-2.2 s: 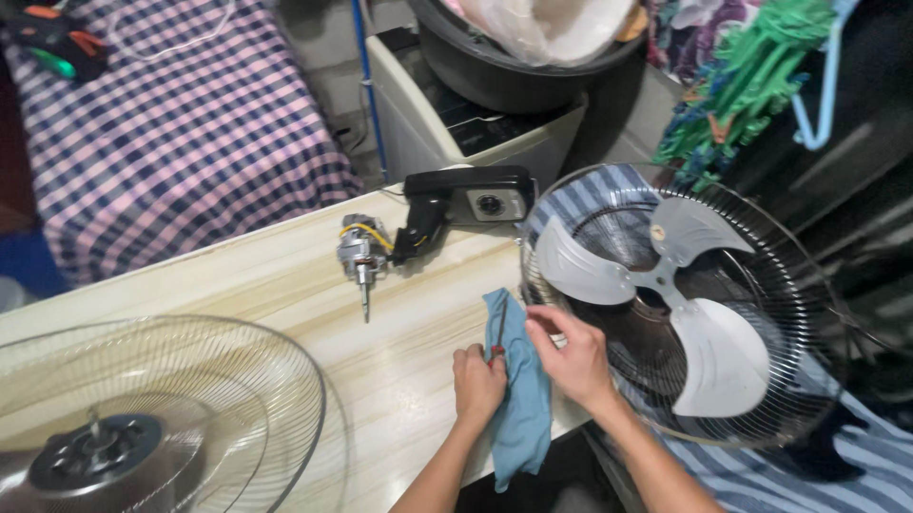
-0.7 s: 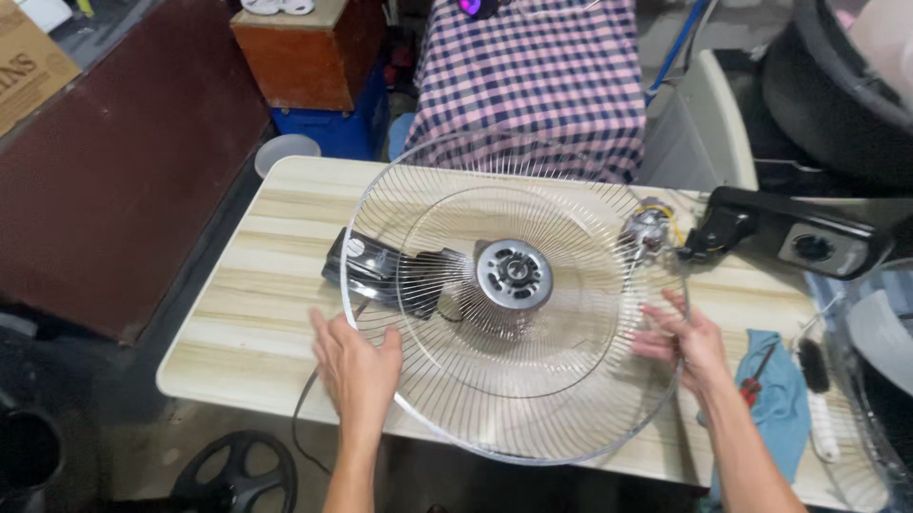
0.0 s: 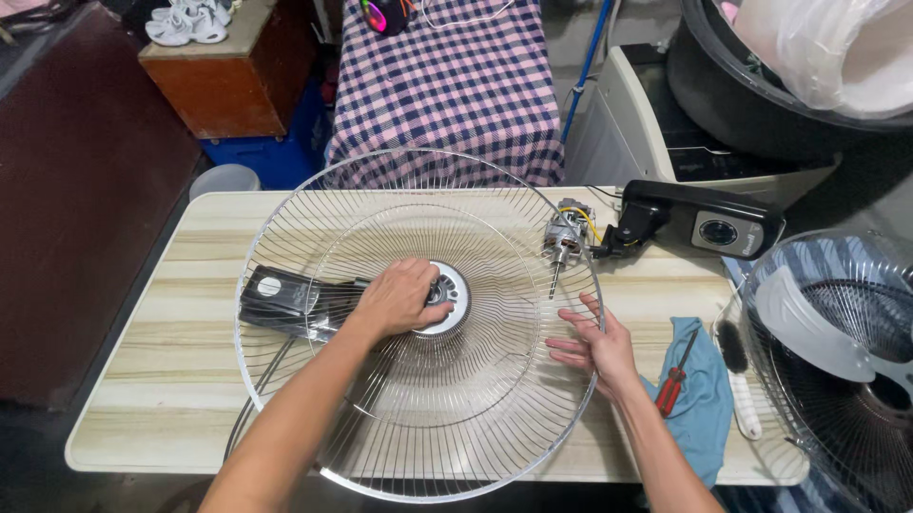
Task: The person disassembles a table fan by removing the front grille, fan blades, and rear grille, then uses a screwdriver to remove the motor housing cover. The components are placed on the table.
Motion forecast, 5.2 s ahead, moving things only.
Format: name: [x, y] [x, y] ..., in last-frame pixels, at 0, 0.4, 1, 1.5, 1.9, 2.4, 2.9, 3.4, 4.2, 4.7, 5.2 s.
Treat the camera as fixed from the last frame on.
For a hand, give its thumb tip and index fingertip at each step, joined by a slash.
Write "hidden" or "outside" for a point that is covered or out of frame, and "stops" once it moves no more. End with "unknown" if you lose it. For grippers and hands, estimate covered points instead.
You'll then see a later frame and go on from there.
silver wire rear fan grille: [428, 306] [431, 300] [427, 307] [428, 302] [429, 302] [429, 299] [429, 300] [431, 300] [431, 301] [428, 288] [465, 242]
black plastic grille lock nut: [434, 292] [436, 282] [423, 297] [424, 292] [427, 292] [426, 290] [428, 289] [432, 290] [430, 291] [375, 264] [382, 273]
left hand: [450, 307]/[430, 280] [455, 289]/[426, 277] [437, 320]/[410, 289] [428, 315]/[414, 274] [423, 321]/[397, 311] [417, 309]/[415, 280] [392, 296]/[413, 276] [401, 293]/[407, 288] [436, 308]/[434, 278] [388, 276]/[371, 248] [399, 290]/[384, 263]
right hand: [582, 322]/[584, 294] [585, 322]/[589, 294] [581, 323]/[585, 295] [578, 319]/[582, 290] [580, 318]/[586, 290] [580, 315]/[586, 290] [580, 315]/[586, 290] [581, 317]/[587, 290] [586, 312]/[577, 300] [590, 298]/[580, 282] [648, 287]/[638, 266]

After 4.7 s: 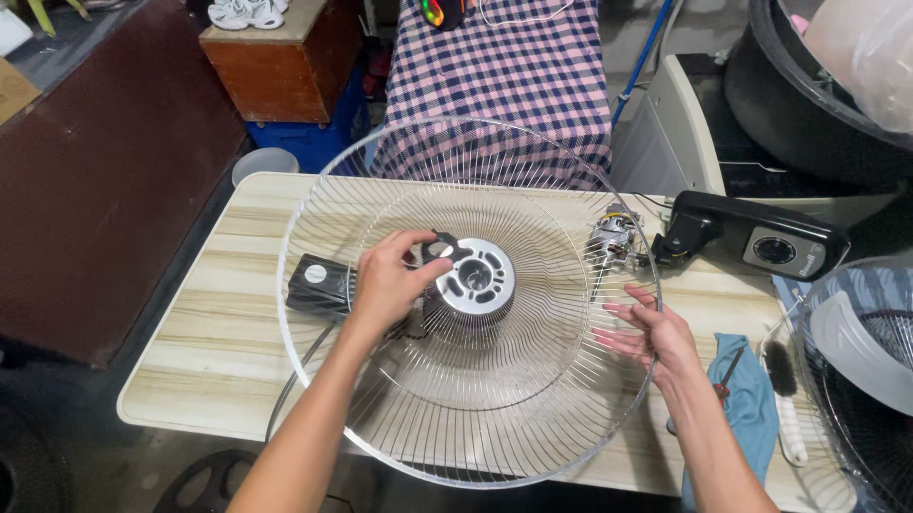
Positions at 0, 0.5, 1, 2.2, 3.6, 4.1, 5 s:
silver wire rear fan grille: [474, 284] [511, 242] [794, 295] outside [833, 348] stops
black plastic grille lock nut: [441, 251] [453, 259] [707, 285] outside outside hidden hidden
red-handled screwdriver: [725, 382] [725, 382] [725, 382] hidden [571, 334] [262, 308] [424, 242]
light blue cloth: [745, 413] [745, 413] [745, 413] [745, 413] [601, 407] [282, 354] [243, 353]
left hand: [447, 266]/[432, 237] [461, 279]/[449, 251] [674, 296]/[678, 280] outside [591, 385]/[581, 372] [267, 340]/[251, 337] [428, 262]/[415, 269]
right hand: [639, 307]/[628, 291] [706, 300]/[695, 279] outside outside [606, 391]/[605, 373] [441, 363]/[442, 358] [479, 323]/[486, 319]

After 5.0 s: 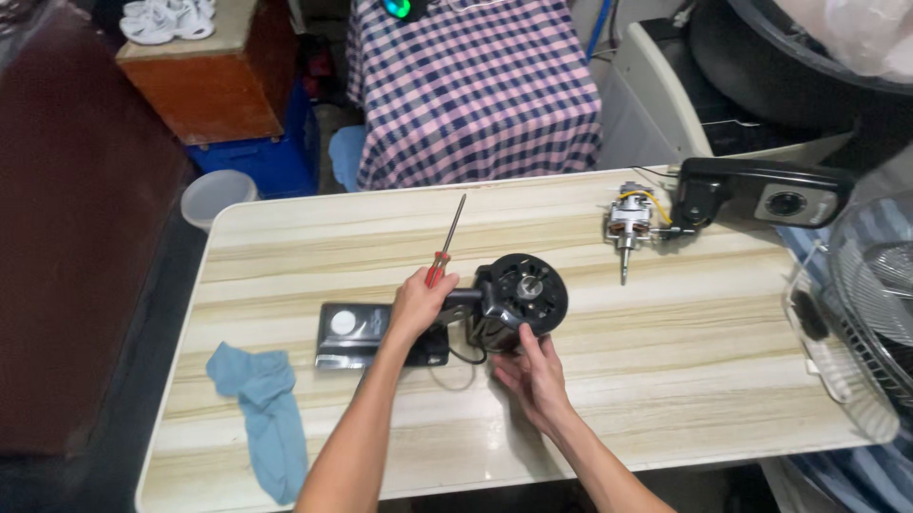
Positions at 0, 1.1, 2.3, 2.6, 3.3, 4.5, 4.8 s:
black fan motor housing with attached base: [454, 313] [527, 363] [579, 364] stops
red-handled screwdriver: [444, 252] [465, 301] [419, 285] [457, 243] [478, 231] [498, 233] [513, 235]
left hand: [456, 274]/[440, 282] [481, 304]/[487, 309] [429, 268]/[415, 267] [466, 220]/[454, 220] [490, 210]/[478, 211] [497, 227]/[504, 228] [497, 218]/[489, 192]
right hand: [525, 329]/[523, 321] [500, 307]/[563, 254] [524, 346]/[539, 267] stops

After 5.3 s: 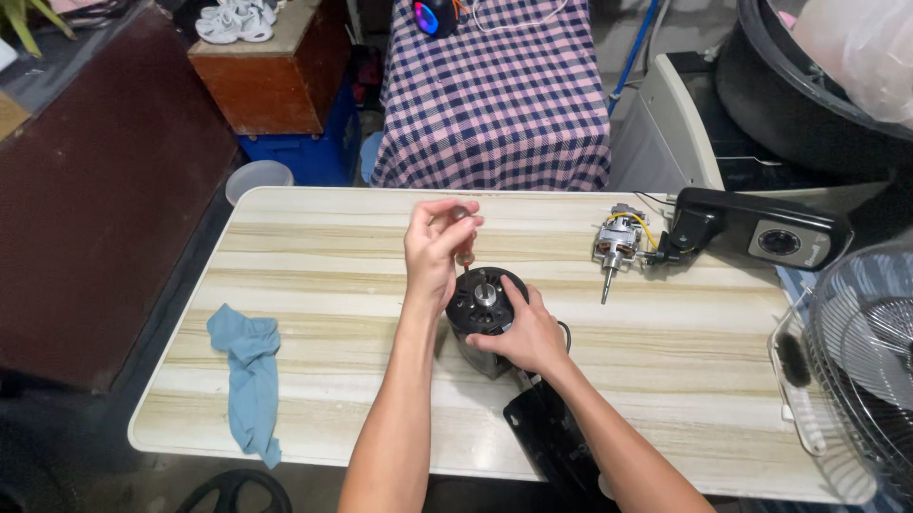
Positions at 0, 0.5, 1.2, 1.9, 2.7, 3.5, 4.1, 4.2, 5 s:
red-handled screwdriver: [464, 245] [455, 255] [457, 252] [471, 236] [449, 235] [454, 247] [423, 248] [419, 245] [514, 255]
small dark screw: hidden hidden hidden hidden hidden hidden [468, 295] [469, 297] [611, 357]
left hand: [461, 218]/[456, 197] [447, 223]/[445, 208] [463, 232]/[439, 222] [469, 219]/[479, 200] [467, 223]/[458, 200] [459, 230]/[442, 217] [425, 216]/[424, 222] [416, 214]/[417, 219] [514, 220]/[515, 226]
right hand: [473, 346]/[509, 276] [472, 345]/[510, 276] [475, 345]/[509, 277] [472, 343]/[510, 276] [476, 329]/[511, 278] [480, 325]/[511, 276] [474, 312]/[473, 293] [472, 310]/[475, 297] [613, 360]/[614, 352]

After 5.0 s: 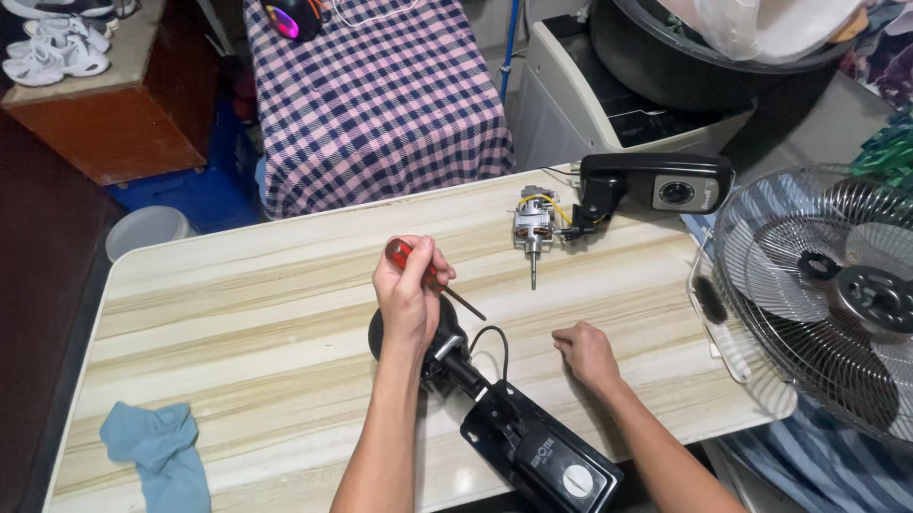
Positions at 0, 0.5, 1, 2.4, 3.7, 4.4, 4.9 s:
red-handled screwdriver: [429, 278] [368, 276] [396, 264] [409, 249] [400, 257] [400, 254] [388, 255]
left hand: [421, 241]/[424, 247] [360, 240]/[360, 248] [378, 227]/[391, 221] [415, 221]/[392, 206] [409, 241]/[399, 224] [409, 242]/[389, 224] [395, 235]/[369, 225]
right hand: [557, 342]/[557, 333] [457, 321]/[459, 289] [434, 325]/[440, 293] [430, 323]/[438, 292] [436, 311]/[437, 299] [437, 315]/[436, 301] [437, 306]/[437, 300]

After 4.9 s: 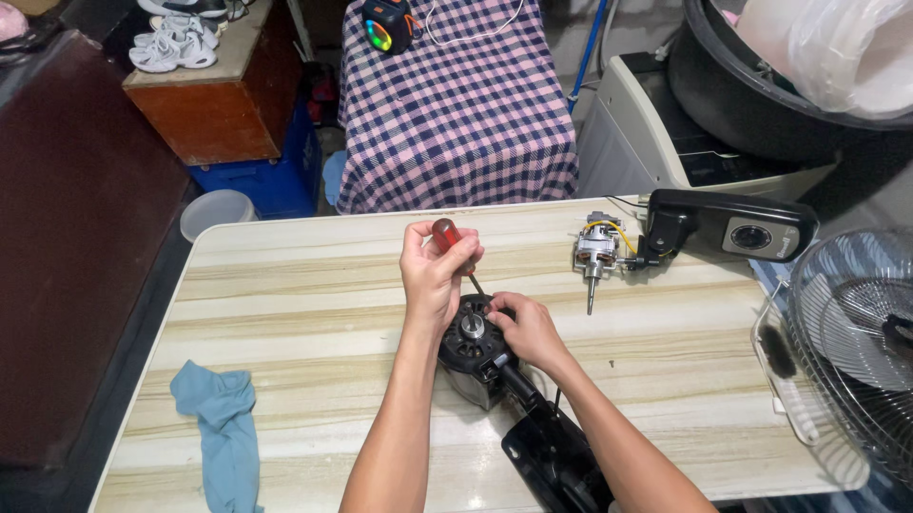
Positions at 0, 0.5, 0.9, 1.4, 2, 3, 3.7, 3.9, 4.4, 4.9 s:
black fan motor housing with attached base: [525, 402] [526, 400] [525, 399] [527, 398] [525, 397] [528, 400] [543, 416] stops
red-handled screwdriver: [461, 258] [463, 258] [468, 257] [467, 256] [470, 255] [466, 251] [566, 283] [613, 303] [713, 358] [504, 305]
small dark screw: hidden hidden hidden hidden hidden [503, 300] [625, 367] [675, 384] [731, 405] [805, 432]
left hand: [470, 239]/[445, 227] [477, 242]/[450, 228] [485, 246]/[460, 229] [481, 242]/[458, 224] [485, 237]/[456, 211] [472, 227]/[443, 216] [588, 269]/[555, 252] [636, 290]/[601, 271] [743, 344]/[705, 319] [466, 270]/[470, 253]
right hand: [492, 315]/[492, 309] [491, 321]/[490, 309] [491, 322]/[488, 310] [491, 321]/[490, 309] [491, 321]/[490, 309] [510, 305]/[508, 299] [625, 373]/[622, 368] [673, 393]/[669, 388] [776, 441]/[775, 427] [595, 350]/[599, 333]

